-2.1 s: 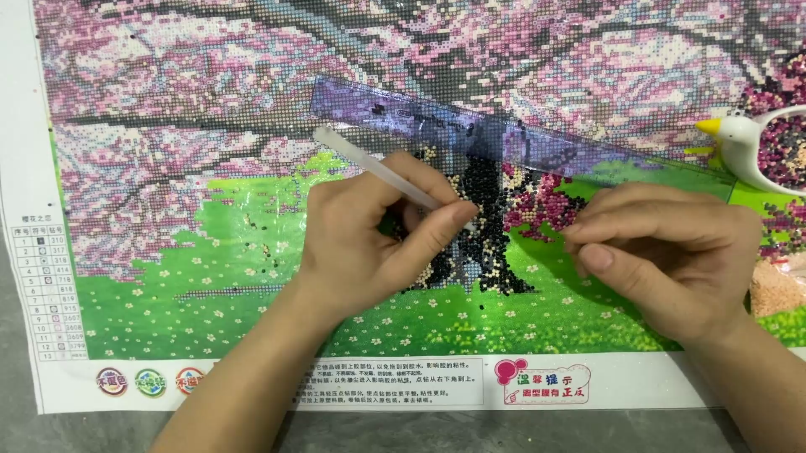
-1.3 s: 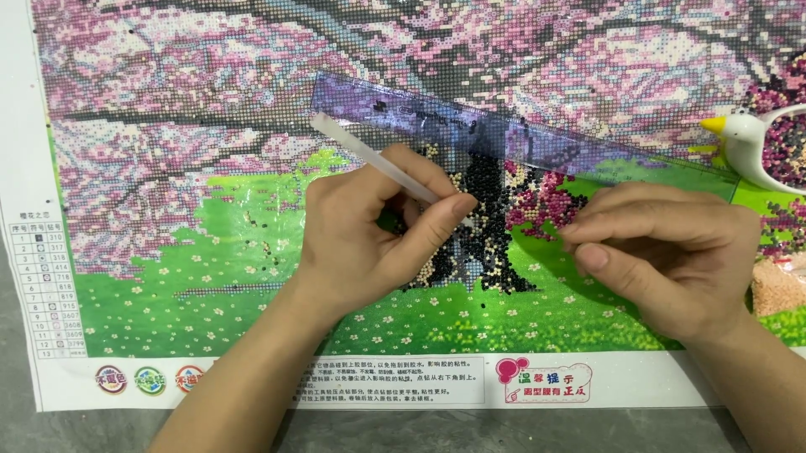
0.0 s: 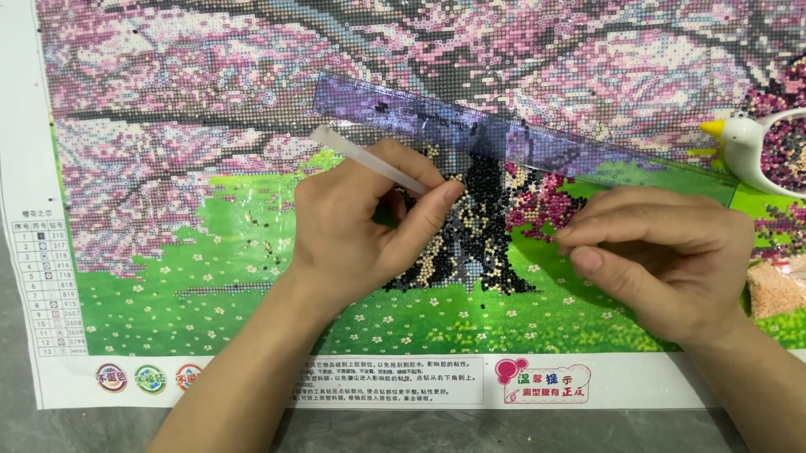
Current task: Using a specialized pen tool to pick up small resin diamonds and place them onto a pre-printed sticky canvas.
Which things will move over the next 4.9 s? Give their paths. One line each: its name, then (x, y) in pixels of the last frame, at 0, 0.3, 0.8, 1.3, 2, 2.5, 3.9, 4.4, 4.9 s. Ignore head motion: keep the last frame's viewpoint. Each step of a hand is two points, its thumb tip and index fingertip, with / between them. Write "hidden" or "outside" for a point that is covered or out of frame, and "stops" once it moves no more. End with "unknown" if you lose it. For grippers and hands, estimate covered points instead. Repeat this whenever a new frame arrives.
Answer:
translucent white diamond painting pen: (384, 170) (398, 175) (412, 183) (420, 192) (433, 202) (363, 191) (447, 292) (426, 275) (438, 264)
left hand: (455, 186)/(438, 189) (460, 190)/(445, 190) (465, 197)/(450, 189) (471, 199)/(449, 196) (472, 208)/(449, 209) (448, 206)/(442, 200) (549, 322)/(535, 316) (497, 312)/(500, 281) (511, 306)/(505, 294)
right hand: (571, 251)/(568, 236) (571, 250)/(566, 235) (570, 250)/(565, 235) (568, 251)/(566, 234) (565, 245)/(563, 223) (559, 254)/(565, 206) (543, 285)/(551, 227) (548, 279)/(545, 232) (550, 278)/(549, 232)

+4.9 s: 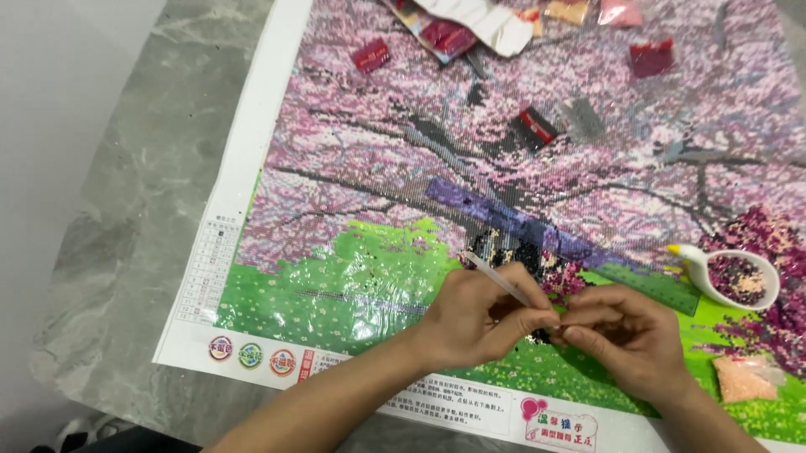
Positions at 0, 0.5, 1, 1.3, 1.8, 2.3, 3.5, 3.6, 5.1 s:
translucent white diamond painting pen: (509, 288) (517, 296) (460, 238) (336, 218) (344, 223) stops
left hand: (552, 317)/(548, 313) (555, 317)/(548, 313) (491, 262)/(486, 265) (357, 248)/(355, 251) (361, 255)/(360, 255) stops
right hand: (571, 335)/(572, 302) (568, 332)/(568, 299) (586, 304)/(589, 278) (584, 301)/(586, 277) (580, 302)/(582, 277) (579, 299)/(572, 284) (570, 306)/(571, 291) stops

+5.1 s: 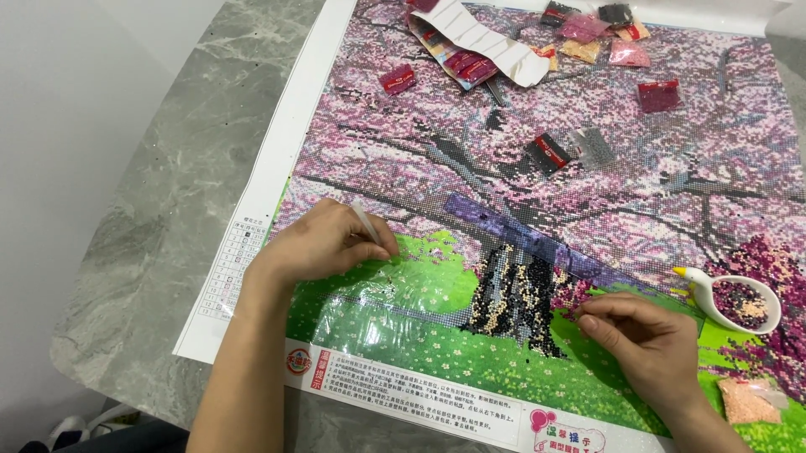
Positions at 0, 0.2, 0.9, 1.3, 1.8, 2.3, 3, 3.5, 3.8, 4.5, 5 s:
translucent white diamond painting pen: (370, 230) (370, 230) (370, 229) (369, 229) (371, 230) (373, 230) (370, 230) (504, 302) (524, 331) (523, 339) (519, 323)
left hand: (386, 258)/(384, 262) (387, 260)/(387, 262) (387, 263)/(382, 265) (384, 260)/(384, 263) (387, 261)/(385, 265) (388, 261)/(387, 262) (397, 263)/(406, 259) (567, 336)/(572, 326) (578, 359)/(578, 344) (578, 365)/(583, 353) (538, 347)/(541, 338)
right hand: (583, 324)/(584, 311) (583, 324)/(584, 312) (582, 325)/(583, 311) (582, 325)/(583, 313) (584, 325)/(584, 313) (584, 325)/(585, 313) (583, 325)/(583, 313) (564, 372)/(564, 358) (585, 390)/(577, 369) (575, 382)/(569, 370) (564, 357)/(553, 351)

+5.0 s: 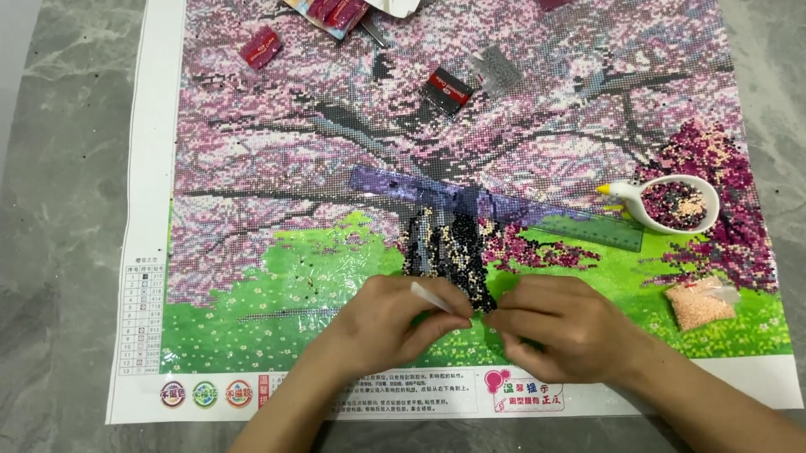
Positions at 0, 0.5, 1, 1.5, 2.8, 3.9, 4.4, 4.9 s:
left hand: (464, 324)/(467, 313) (475, 327)/(478, 320) (476, 327)/(478, 320) (457, 312)/(458, 303) (468, 317)/(467, 310) (469, 316)/(463, 311) (471, 317)/(458, 313) (464, 315)/(451, 311)

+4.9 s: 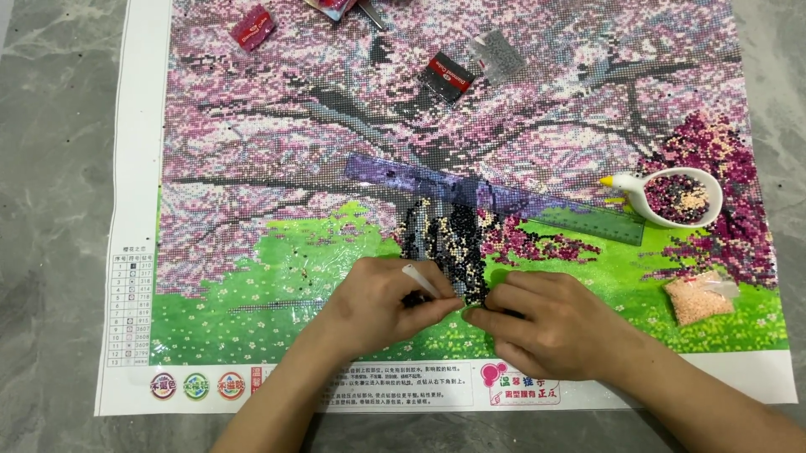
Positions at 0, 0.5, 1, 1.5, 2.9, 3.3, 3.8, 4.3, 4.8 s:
translucent white diamond painting pen: (428, 286) (431, 293) (425, 286) (415, 275) (421, 296) (426, 299) (415, 298) (416, 298) (418, 308)
left hand: (459, 305)/(446, 302) (463, 310)/(454, 304) (460, 305)/(452, 303) (454, 294)/(444, 288) (469, 326)/(467, 317) (469, 332)/(466, 321) (471, 313)/(472, 307) (471, 310)/(475, 306) (472, 332)/(471, 316)
right hand: (488, 324)/(472, 315) (491, 324)/(468, 314) (490, 323)/(465, 312) (487, 326)/(460, 307) (482, 336)/(474, 281) (488, 318)/(481, 271) (481, 312)/(476, 269) (480, 312)/(475, 269) (493, 315)/(486, 268)

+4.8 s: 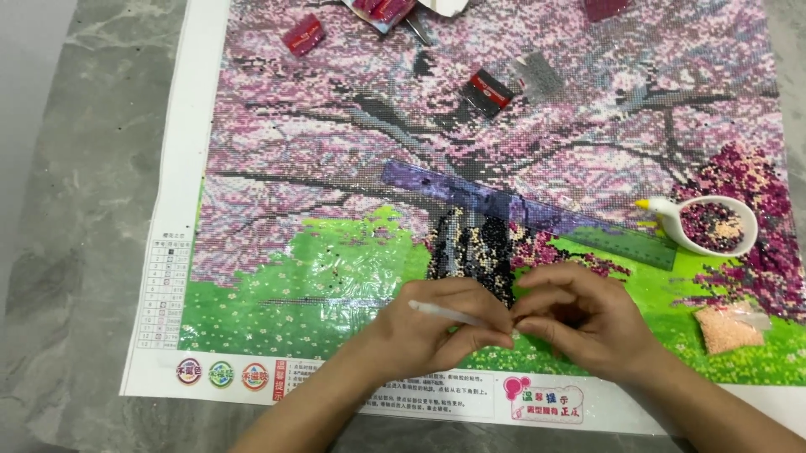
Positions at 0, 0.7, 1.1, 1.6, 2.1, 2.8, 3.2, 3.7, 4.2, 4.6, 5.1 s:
translucent white diamond painting pen: (457, 316) (446, 312) (454, 316) (459, 317) (457, 318) (458, 325) (462, 325) (461, 323) (461, 336) (465, 347) (461, 336)
left hand: (510, 344)/(511, 328) (499, 328)/(498, 315) (505, 336)/(504, 324) (510, 339)/(508, 326) (506, 339)/(508, 330) (509, 343)/(510, 337) (512, 343)/(515, 339) (512, 345)/(513, 338) (515, 352)/(519, 348) (513, 354)/(527, 348) (508, 343)/(525, 344)
right hand: (524, 330)/(520, 283) (522, 333)/(517, 286) (522, 334)/(516, 288) (522, 338)/(517, 292) (522, 339)/(516, 292) (527, 337)/(519, 292) (527, 341)/(517, 294) stops

